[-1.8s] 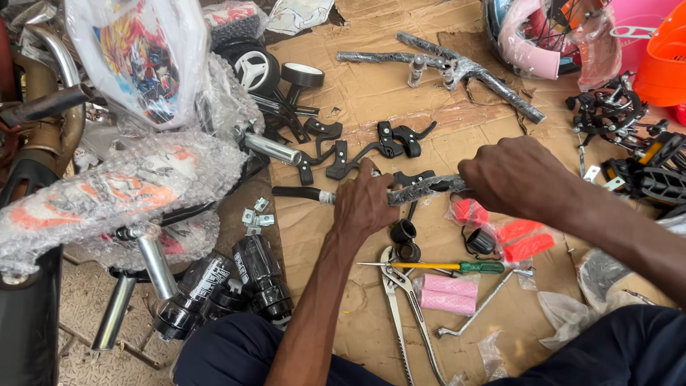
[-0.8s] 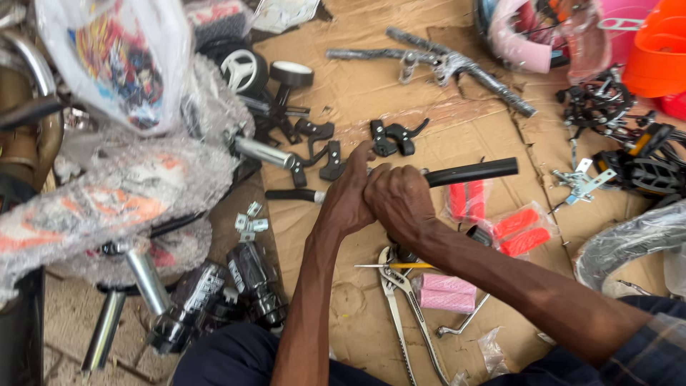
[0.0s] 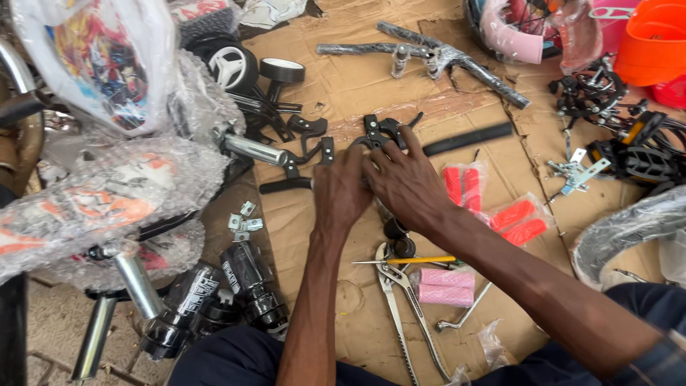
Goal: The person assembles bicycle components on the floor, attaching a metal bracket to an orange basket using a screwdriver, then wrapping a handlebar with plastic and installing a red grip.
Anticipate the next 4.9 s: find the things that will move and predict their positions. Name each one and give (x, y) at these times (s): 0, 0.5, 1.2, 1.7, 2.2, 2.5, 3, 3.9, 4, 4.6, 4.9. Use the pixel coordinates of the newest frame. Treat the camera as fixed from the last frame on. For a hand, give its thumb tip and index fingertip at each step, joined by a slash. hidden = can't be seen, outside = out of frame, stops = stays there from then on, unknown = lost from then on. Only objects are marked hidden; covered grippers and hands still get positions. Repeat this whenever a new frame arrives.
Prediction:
black handlebar: (375, 166) (348, 165) stops
pair of red grips: (463, 186) (458, 191) (409, 198) (411, 203) (423, 215) (445, 219) (419, 185) (412, 190) (418, 192) (408, 221) (420, 226)
clear plastic grip bag: (463, 184) (458, 189) (408, 192) (410, 198) (423, 213) (443, 217) (414, 184) (407, 185) (412, 187) (412, 194) (429, 165)
left hand: (373, 179)/(360, 151) (369, 174)/(362, 146) (406, 180)/(402, 188) (411, 189)/(407, 192) (420, 189)/(421, 197) (434, 205)/(436, 203) (399, 180)/(396, 183) (385, 182)/(385, 179) (371, 174)/(377, 171) (393, 182)/(393, 174) (382, 162)/(380, 153)
right hand: (381, 181)/(375, 168) (462, 192)/(479, 192) (415, 191)/(415, 180) (414, 200)/(411, 188) (424, 189)/(427, 193) (446, 172)/(451, 172) (442, 185)/(425, 184) (436, 187)/(421, 181) (444, 180)/(428, 178) (433, 211)/(419, 195) (456, 169)/(448, 157)

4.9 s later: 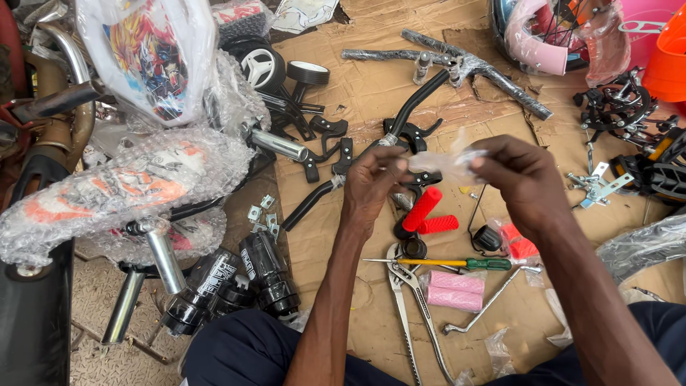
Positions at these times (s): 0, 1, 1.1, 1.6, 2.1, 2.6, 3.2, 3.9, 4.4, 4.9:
black handlebar: (364, 160) (353, 148) (356, 146) (353, 148) (341, 146) (339, 142) (342, 143) (343, 142) (344, 137) (346, 135)
clear plastic grip bag: (445, 164) (467, 351) stops
left hand: (399, 162)/(398, 153) (370, 140)/(353, 137) (373, 138)/(356, 138) (374, 129)/(367, 141) (360, 131)/(351, 120) (351, 120)/(363, 124) (365, 118)/(374, 134) (358, 123)/(371, 122) (335, 123)/(370, 121) (337, 115)/(372, 121)
right hand: (472, 170)/(465, 159) (427, 225)/(425, 206) (441, 188)/(450, 166) (469, 143)/(470, 148) (497, 157)/(490, 154) (467, 133)/(460, 152) (392, 148)/(382, 142) (395, 153)/(396, 131) (382, 159)/(375, 151) (372, 176)/(379, 163)

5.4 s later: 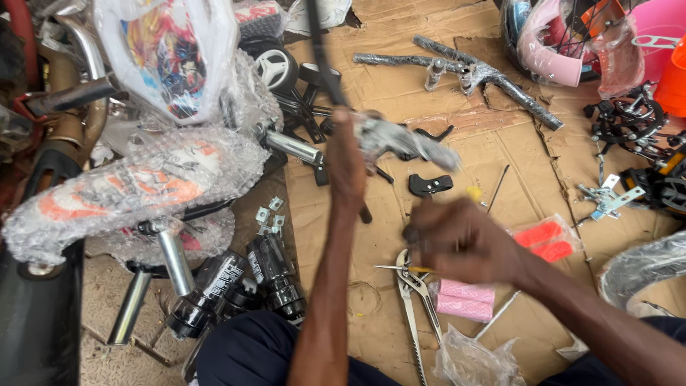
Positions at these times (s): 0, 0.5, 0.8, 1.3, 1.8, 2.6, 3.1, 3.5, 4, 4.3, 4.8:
black handlebar: (352, 134) (364, 137) (372, 139) (379, 143) (327, 161) (374, 143) (368, 142) (369, 139) (353, 140) (365, 144) (367, 145)
left hand: (337, 117)/(375, 128) (350, 126)/(382, 124) (371, 125)/(392, 128) (392, 130)/(398, 131) (354, 140)/(364, 128) (391, 125)/(388, 118) (387, 128)/(384, 120) (387, 121)/(382, 116) (368, 125)/(369, 119) (383, 131)/(381, 122) (384, 134)/(384, 126)
right hand: (414, 264)/(457, 265) (418, 147)/(401, 161) (445, 134)/(445, 134) (416, 151)/(427, 143) (487, 181)/(480, 176) (423, 163)/(409, 150) (416, 155)/(403, 141) (422, 164)/(414, 159) (500, 165)/(513, 143) (426, 157)/(427, 144) (474, 129)/(478, 133)

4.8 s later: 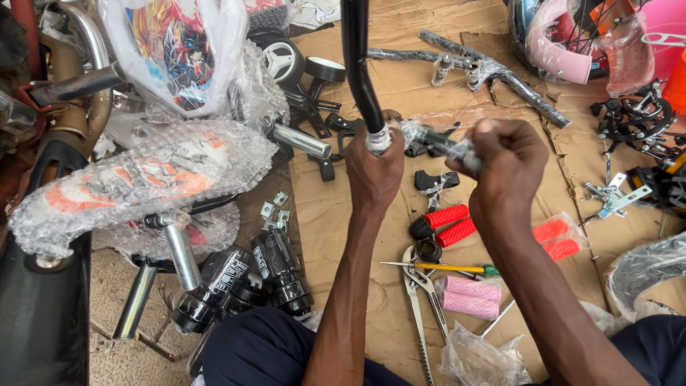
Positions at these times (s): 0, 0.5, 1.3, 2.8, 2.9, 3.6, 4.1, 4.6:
black handlebar: (378, 143) (368, 148) (380, 146) (376, 163) (379, 164) (375, 161) (397, 152) (392, 139)
scrap of clear plastic wrap: (463, 153) (468, 171) (429, 224) (390, 312) stops
left hand: (396, 132)/(396, 124) (387, 133)/(393, 123) (396, 135)/(397, 121) (401, 154)/(419, 144) (405, 156)/(423, 144) (404, 151)/(419, 149) (426, 144)/(421, 142) (398, 132)/(412, 135)
right hand: (487, 129)/(491, 132) (485, 165)/(466, 159) (425, 237)/(425, 241) (445, 156)/(438, 172) (452, 149)/(454, 159) (439, 149)/(426, 166) (476, 85)/(462, 114) (423, 144)/(429, 138)

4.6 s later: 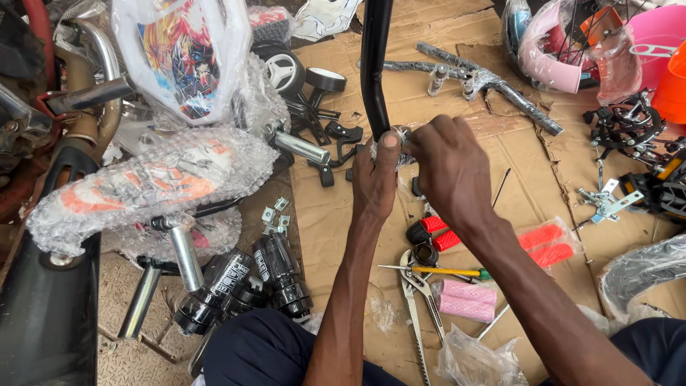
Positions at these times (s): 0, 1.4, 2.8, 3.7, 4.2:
black handlebar: (384, 145) (359, 146) (428, 171) (428, 182) (484, 180)
black plastic stem collar: (424, 254) (449, 225) (412, 144) (411, 189) hidden
left hand: (389, 138)/(404, 141) (394, 130)/(382, 144) (440, 180)/(417, 117) (387, 186)/(419, 189) (454, 196)/(470, 202)
right hand: (414, 149)/(419, 144) (456, 236)/(446, 210) (443, 155)/(451, 111) (487, 228)/(481, 199) (556, 200)/(544, 177)

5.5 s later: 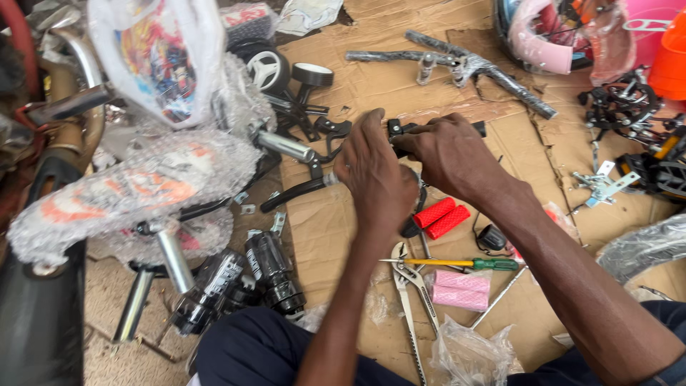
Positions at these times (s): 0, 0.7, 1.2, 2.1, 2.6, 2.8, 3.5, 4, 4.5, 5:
black brake lever: (419, 134) (419, 134) (449, 123) (495, 115) (486, 115) (485, 129) (481, 132) (466, 119) (449, 120) (440, 120)
left hand: (395, 169)/(379, 123) (434, 166)/(439, 143) (435, 169)/(416, 169) (432, 156)/(413, 156) (452, 160)/(415, 162) (455, 163)/(413, 162) (451, 164)/(409, 168) (453, 170)/(411, 170) (458, 165)/(410, 162) (457, 162)/(415, 161)
right hand: (414, 157)/(392, 139) (435, 179)/(433, 165) (449, 142)/(460, 136) (481, 147)/(502, 147) (479, 155)/(476, 118) (482, 155)/(475, 124) (474, 162)/(467, 124) (462, 167)/(447, 144) (486, 152)/(493, 108) (459, 234)/(460, 210)

